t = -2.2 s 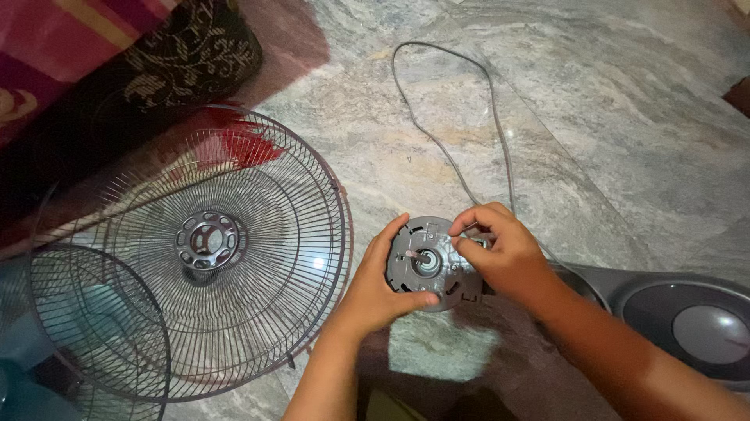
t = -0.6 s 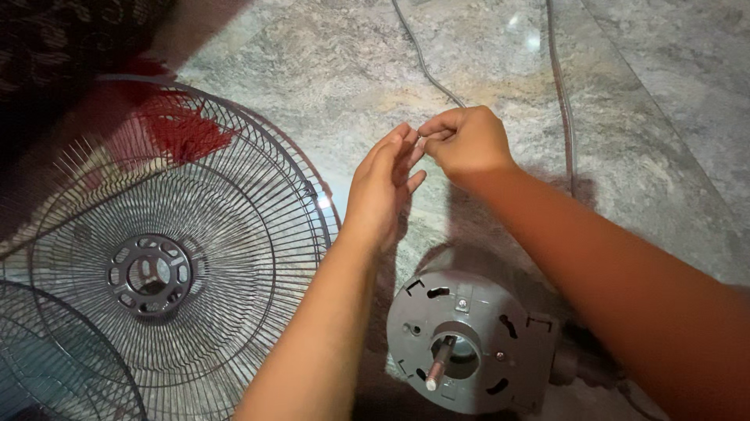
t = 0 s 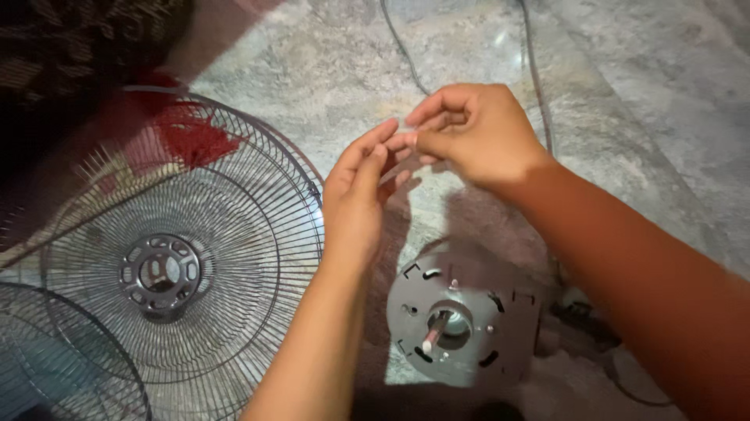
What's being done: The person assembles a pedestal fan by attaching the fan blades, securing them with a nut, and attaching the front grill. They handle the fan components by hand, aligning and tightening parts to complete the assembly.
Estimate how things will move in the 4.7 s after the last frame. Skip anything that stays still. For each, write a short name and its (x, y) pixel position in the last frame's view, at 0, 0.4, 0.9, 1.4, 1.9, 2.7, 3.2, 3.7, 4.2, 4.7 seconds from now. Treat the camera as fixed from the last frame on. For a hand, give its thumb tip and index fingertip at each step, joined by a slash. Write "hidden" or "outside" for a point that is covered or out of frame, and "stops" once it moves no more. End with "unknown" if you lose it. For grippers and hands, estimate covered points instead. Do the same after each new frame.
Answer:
small metal screw: (409, 140) (407, 230) (444, 328) (435, 329) (441, 332) (457, 341) hidden hidden hidden hidden
left hand: (378, 147)/(393, 124) (390, 229)/(391, 193) (431, 320)/(422, 275) (433, 326)/(405, 276) (441, 327)/(427, 292) (453, 331)/(454, 305) (451, 333)/(456, 315) (436, 317)/(440, 294) (453, 294)/(442, 250) (437, 300)/(433, 257)
right hand: (416, 137)/(414, 126) (421, 230)/(420, 214) (441, 329)/(442, 298) (443, 363)/(422, 302) (508, 292)/(495, 258) (501, 288)/(494, 257) (494, 286)/(487, 261) (501, 278)/(494, 257) (548, 319)/(518, 243) (539, 325)/(517, 244)

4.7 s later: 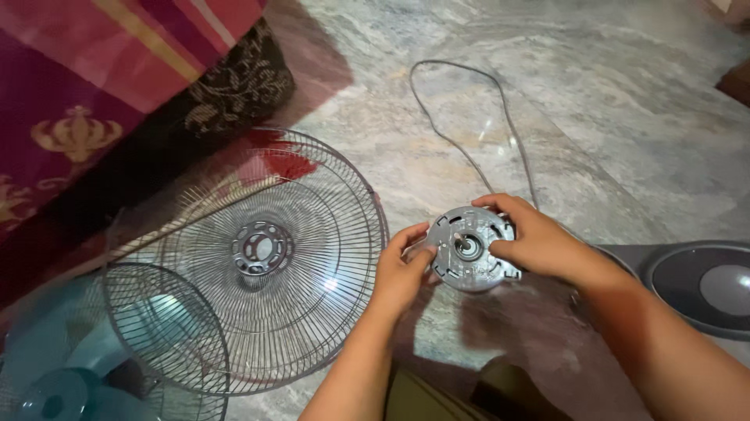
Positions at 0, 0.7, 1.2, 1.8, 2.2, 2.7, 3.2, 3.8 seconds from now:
wire rear fan grill with open hub: (260, 248) (260, 248) (260, 248) (260, 248) (258, 265) (240, 251) (262, 239) (395, 241)
left hand: (432, 247)/(428, 225) (339, 265)/(340, 248) (181, 357)/(175, 343) (130, 362)/(83, 356) (138, 348)/(127, 343) (103, 355)/(94, 343) (94, 356)/(88, 340) (212, 308)/(214, 293)
right hand: (493, 247)/(476, 203) (421, 213)/(407, 198) (313, 244)/(312, 232) (370, 240)/(376, 222) (375, 234)/(393, 199) (370, 204)/(391, 181) (435, 172)/(456, 153) (630, 213)/(658, 203)

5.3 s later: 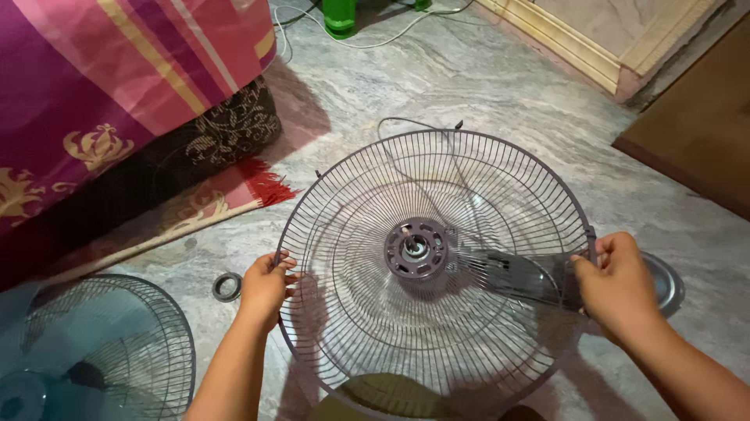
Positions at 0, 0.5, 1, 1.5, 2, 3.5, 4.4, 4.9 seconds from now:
wire rear fan grill with open hub: (416, 248) (414, 245) (415, 242) (412, 242) (406, 247) (401, 261) stops
left hand: (284, 265)/(290, 257) (289, 257)/(295, 249) (291, 250)/(296, 240) (289, 253)/(293, 244) (281, 260)/(285, 252) (350, 299)/(345, 251) (391, 302)/(374, 247) (387, 295)/(367, 240)
right hand: (573, 258)/(595, 252) (567, 260)/(587, 256) (566, 261)/(585, 258) (562, 262)/(582, 257) (555, 258)/(572, 254) (544, 291)/(564, 287) (411, 293)/(422, 240) (405, 288)/(422, 234)

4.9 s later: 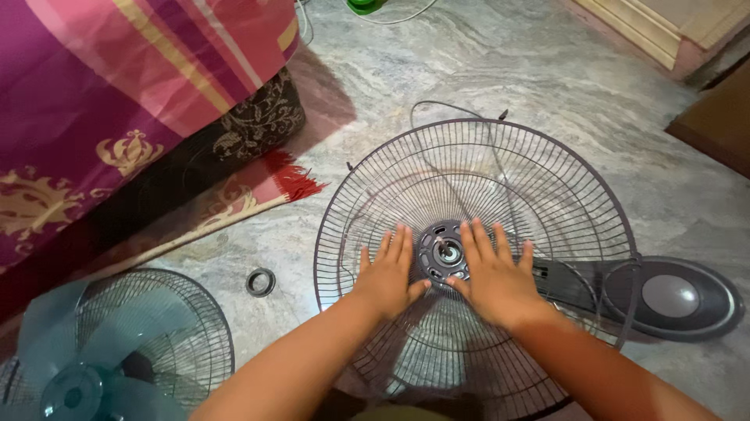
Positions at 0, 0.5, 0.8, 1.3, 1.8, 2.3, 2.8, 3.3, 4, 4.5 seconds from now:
gray plastic locking ring nut: (260, 282) (260, 282) (260, 282) (260, 282) (260, 282) (263, 289) (249, 268) (272, 226) (426, 238) (440, 254)
left hand: (428, 287)/(406, 230) (365, 263)/(339, 198) (296, 283)/(266, 231) (249, 318)/(235, 273) (257, 305)/(250, 273) (263, 307)/(259, 280) (260, 298)/(237, 262) (284, 258)/(257, 213) (413, 268)/(409, 221) (421, 312)/(418, 240)
right hand: (448, 280)/(466, 225) (374, 283)/(369, 210) (309, 301)/(285, 231) (265, 306)/(244, 246) (281, 308)/(267, 261) (281, 309)/(267, 270) (260, 283)/(255, 253) (283, 247)/(274, 202) (428, 259)/(427, 210) (448, 275)/(436, 232)

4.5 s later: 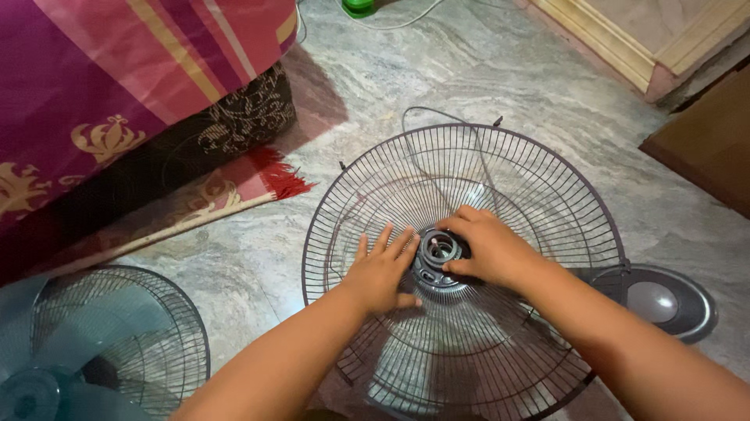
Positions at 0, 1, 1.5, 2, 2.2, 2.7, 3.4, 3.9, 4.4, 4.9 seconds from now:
right hand: (448, 271)/(435, 227) (450, 276)/(429, 225) (442, 273)/(430, 230) (444, 276)/(432, 236) (445, 280)/(427, 231) (451, 272)/(426, 236) (447, 276)/(423, 235) (440, 273)/(428, 232) (435, 274)/(411, 227) (440, 277)/(426, 234)

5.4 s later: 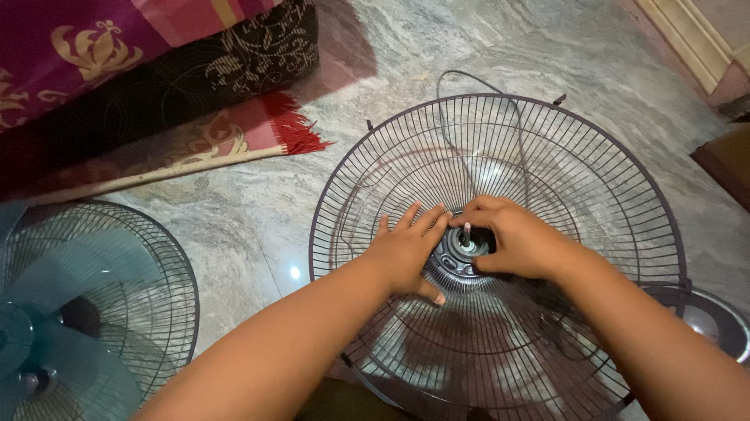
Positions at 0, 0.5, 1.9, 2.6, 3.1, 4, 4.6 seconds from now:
right hand: (477, 266)/(449, 223) (471, 270)/(452, 223) (477, 269)/(474, 221) (479, 271)/(478, 221) (478, 269)/(456, 212) (486, 268)/(476, 221) (479, 265)/(461, 220)

